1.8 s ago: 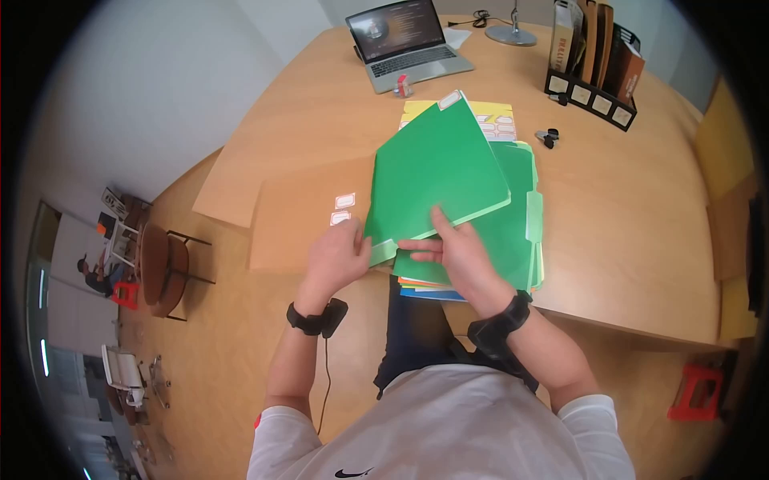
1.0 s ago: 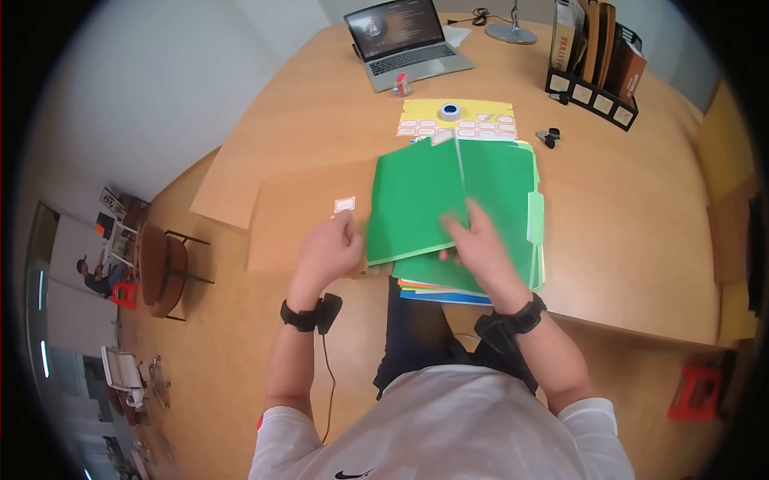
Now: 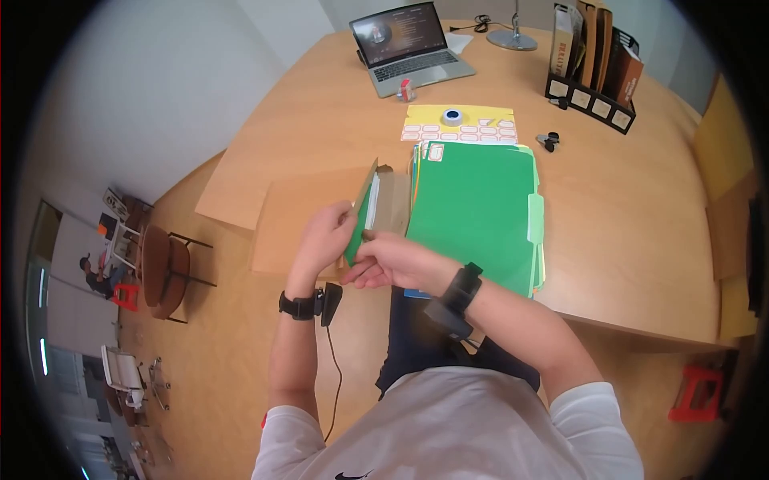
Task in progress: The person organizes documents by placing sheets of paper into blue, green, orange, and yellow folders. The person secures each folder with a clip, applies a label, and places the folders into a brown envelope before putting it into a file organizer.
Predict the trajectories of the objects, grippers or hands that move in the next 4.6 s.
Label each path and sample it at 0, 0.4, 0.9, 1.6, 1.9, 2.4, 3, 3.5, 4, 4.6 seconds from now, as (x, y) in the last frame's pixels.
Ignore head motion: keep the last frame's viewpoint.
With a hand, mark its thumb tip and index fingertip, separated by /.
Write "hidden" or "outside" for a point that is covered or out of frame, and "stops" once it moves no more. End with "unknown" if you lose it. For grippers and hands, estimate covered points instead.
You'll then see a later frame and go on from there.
green folder: (471, 211) (471, 211) (485, 216) (488, 177) (467, 191) (457, 202) (427, 203) (408, 206) (410, 208) (417, 213)
left hand: (353, 213)/(345, 225) (350, 218)/(346, 226) (359, 221)/(354, 227) (355, 215)/(354, 223) (351, 214)/(347, 225) (353, 218)/(350, 224) (356, 218)/(355, 224) (356, 217)/(352, 227) (359, 220)/(357, 226) (363, 242)/(360, 244)
right hand: (357, 254)/(356, 243) (463, 188)/(466, 178) (528, 197)/(549, 195) (550, 202)/(540, 190) (532, 215)/(520, 207) (515, 218)/(504, 211) (449, 248)/(441, 244) (402, 263)/(398, 262) (408, 260)/(397, 254) (401, 259)/(389, 256)

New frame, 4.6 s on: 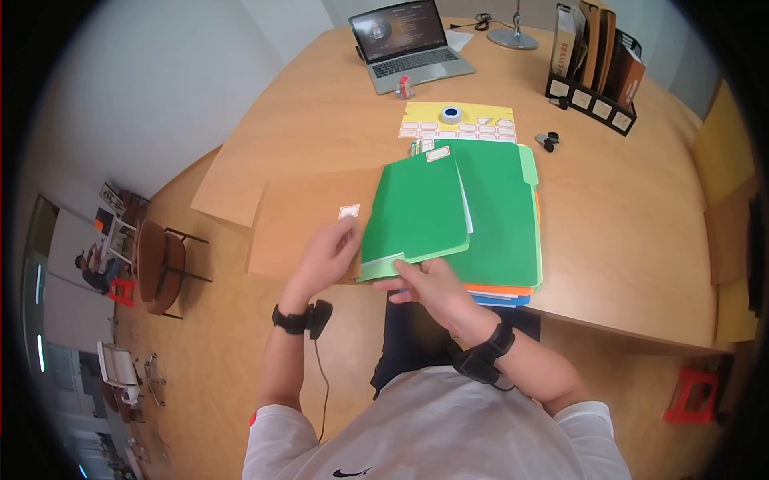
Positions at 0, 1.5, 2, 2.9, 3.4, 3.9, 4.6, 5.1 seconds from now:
green folder: (415, 212) (411, 219) (407, 220) (361, 229) (371, 238) stops
green folder: (496, 216) (496, 216) (496, 216) (496, 216) (487, 210) (498, 205) (488, 225) (448, 202)
left hand: (359, 241)/(356, 242) (353, 281)/(348, 276) (355, 225)/(350, 225) (347, 221)/(340, 234) (349, 227)/(337, 239) (346, 227)/(338, 238) (344, 221)/(340, 228) (349, 221)/(350, 225)
right hand: (397, 258)/(385, 255) (380, 281)/(371, 274) (431, 264)/(428, 242) (361, 272)/(359, 244) (518, 200)/(546, 196) (539, 203)/(550, 206) (542, 221)/(537, 221) (476, 219)/(464, 217)

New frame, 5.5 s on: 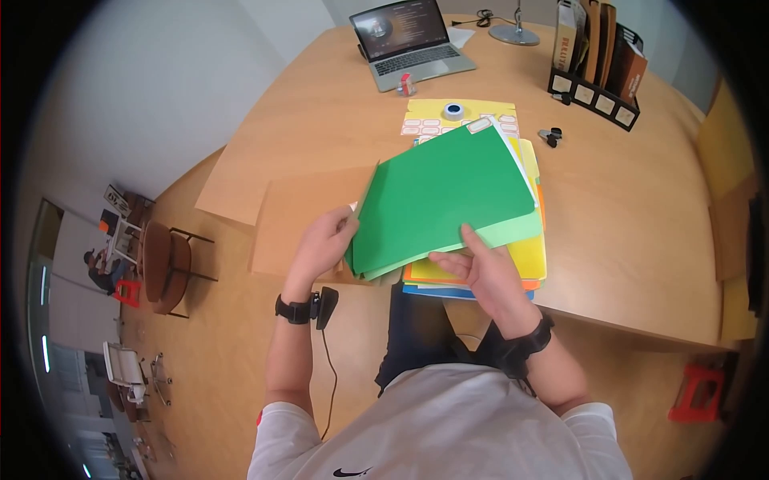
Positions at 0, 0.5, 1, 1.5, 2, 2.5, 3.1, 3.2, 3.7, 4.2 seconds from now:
green folder: (440, 200) (439, 200) (441, 194) (420, 216) (402, 220) (395, 219) (390, 222) (386, 226) (386, 223) (366, 231)
left hand: (356, 219)/(355, 222) (356, 219)/(353, 222) (367, 226)/(358, 232) (362, 223)/(356, 227) (359, 225)/(353, 228) (367, 271)/(366, 262) (364, 288)/(362, 286) (364, 288)/(361, 285) (368, 227)/(361, 227) (353, 224)/(350, 229)
right hand: (469, 224)/(453, 220) (461, 234)/(449, 229) (452, 229)/(436, 225) (410, 258)/(399, 256) (443, 249)/(429, 236) (416, 261)/(409, 238) (407, 275)/(403, 237) (391, 286)/(389, 240) (391, 289)/(395, 243) (361, 289)/(361, 256)

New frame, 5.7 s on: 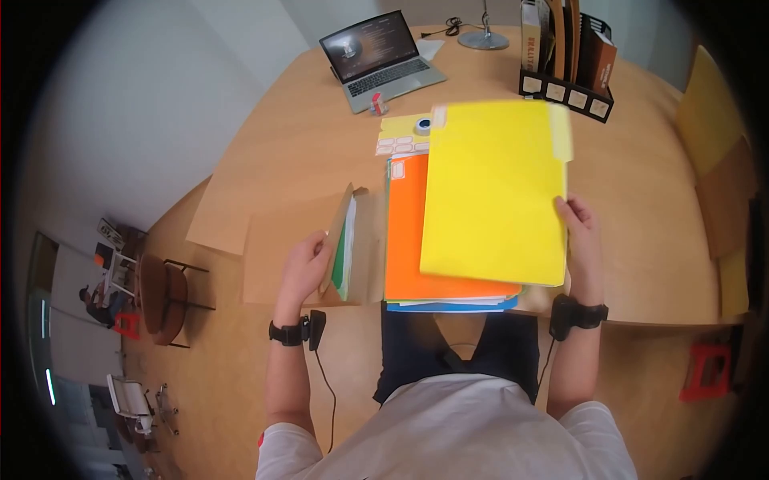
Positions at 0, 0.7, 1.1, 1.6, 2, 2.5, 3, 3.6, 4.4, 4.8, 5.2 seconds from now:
yellow folder: (495, 194) (435, 225) (408, 221) (408, 223) (398, 222) (404, 223) (403, 229) (387, 235) (361, 242) (358, 242) (360, 250)
left hand: (329, 244)/(327, 248) (327, 245)/(328, 245) (334, 249)/(331, 257) (341, 254)/(341, 251) (332, 251)/(332, 242) (338, 251)/(336, 251) (337, 249)/(337, 249) (331, 247)/(330, 248) (335, 248)/(333, 250) stops
right hand: (556, 199)/(549, 194) (466, 241)/(461, 237) (419, 250)/(414, 247) (411, 259)/(403, 255) (410, 269)/(407, 257) (408, 264)/(402, 255) (396, 272)/(390, 266) (432, 270)/(423, 266) (378, 284)/(375, 263) (375, 284)/(382, 268) (377, 294)/(385, 250)

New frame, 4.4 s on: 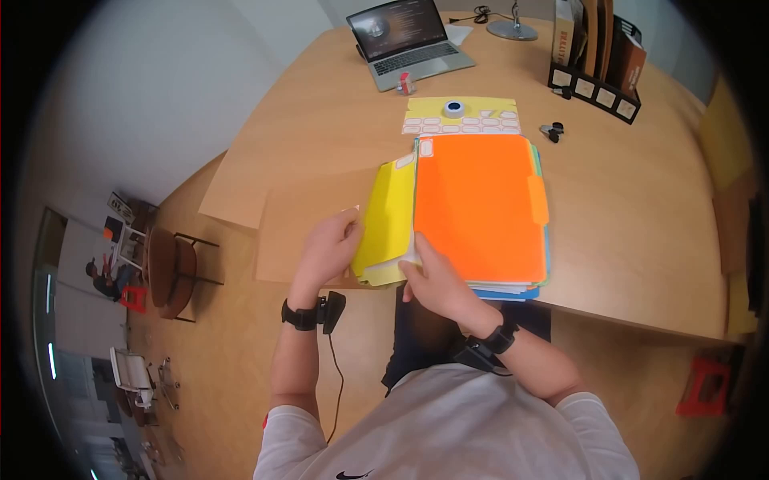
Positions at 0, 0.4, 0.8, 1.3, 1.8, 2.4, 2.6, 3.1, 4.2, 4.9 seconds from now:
yellow folder: (387, 220) (383, 220) (386, 228) (364, 238) (367, 239) (367, 239) (367, 239) (367, 239) hidden hidden
orange folder: (478, 208) (478, 208) (478, 208) (478, 208) (481, 210) (510, 211) (521, 204) (525, 182) (439, 193) (439, 189)
left hand: (359, 224)/(356, 226) (362, 227)/(357, 228) (362, 228)/(357, 233) (361, 225)/(353, 237) (351, 223)/(345, 233) (354, 224)/(352, 231) (357, 224)/(355, 230) (361, 224)/(358, 235) (365, 287)/(371, 283) (370, 285)/(368, 284)
right hand: (402, 265)/(400, 243) (399, 264)/(406, 248) (402, 275)/(412, 229) (369, 282)/(372, 249) (540, 202)/(557, 200) (564, 203)/(561, 194) (579, 203)/(575, 190) (583, 211)/(576, 207) (434, 231)/(427, 227) (431, 231)/(418, 231)

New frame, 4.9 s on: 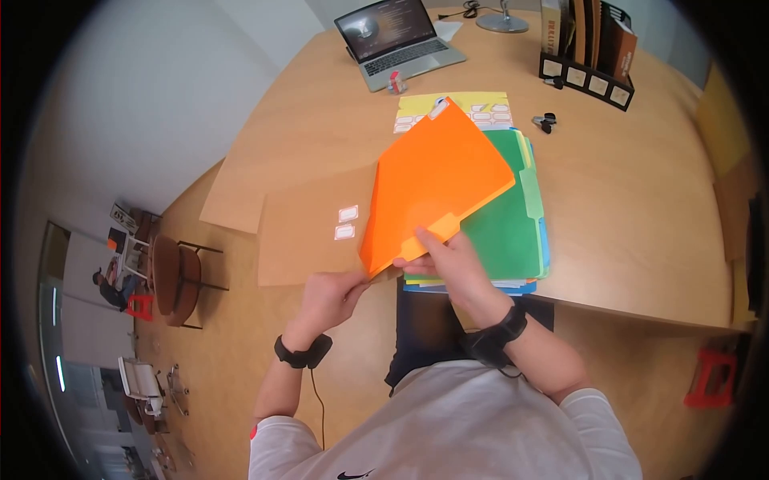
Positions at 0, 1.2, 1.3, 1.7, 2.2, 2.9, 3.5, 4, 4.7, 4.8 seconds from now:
orange folder: (430, 186) (418, 189) (425, 189) (423, 194) (428, 183) (428, 185) (423, 194) (410, 201) (402, 199) (401, 197)
left hand: (365, 284)/(363, 283) (349, 238)/(345, 245) (350, 239)/(345, 246) (350, 237)/(345, 244) (359, 265)/(359, 264) (361, 284)/(358, 281) (358, 258)/(350, 255) (349, 238)/(343, 245) stops
right hand: (421, 228)/(409, 229) (413, 243)/(410, 236) (415, 244)/(411, 238) (410, 238)/(406, 231) (411, 234)/(409, 224) (412, 226)/(407, 220) (392, 245)/(386, 247) (395, 252)/(391, 245) (385, 252)/(382, 245) (384, 251)/(383, 244)

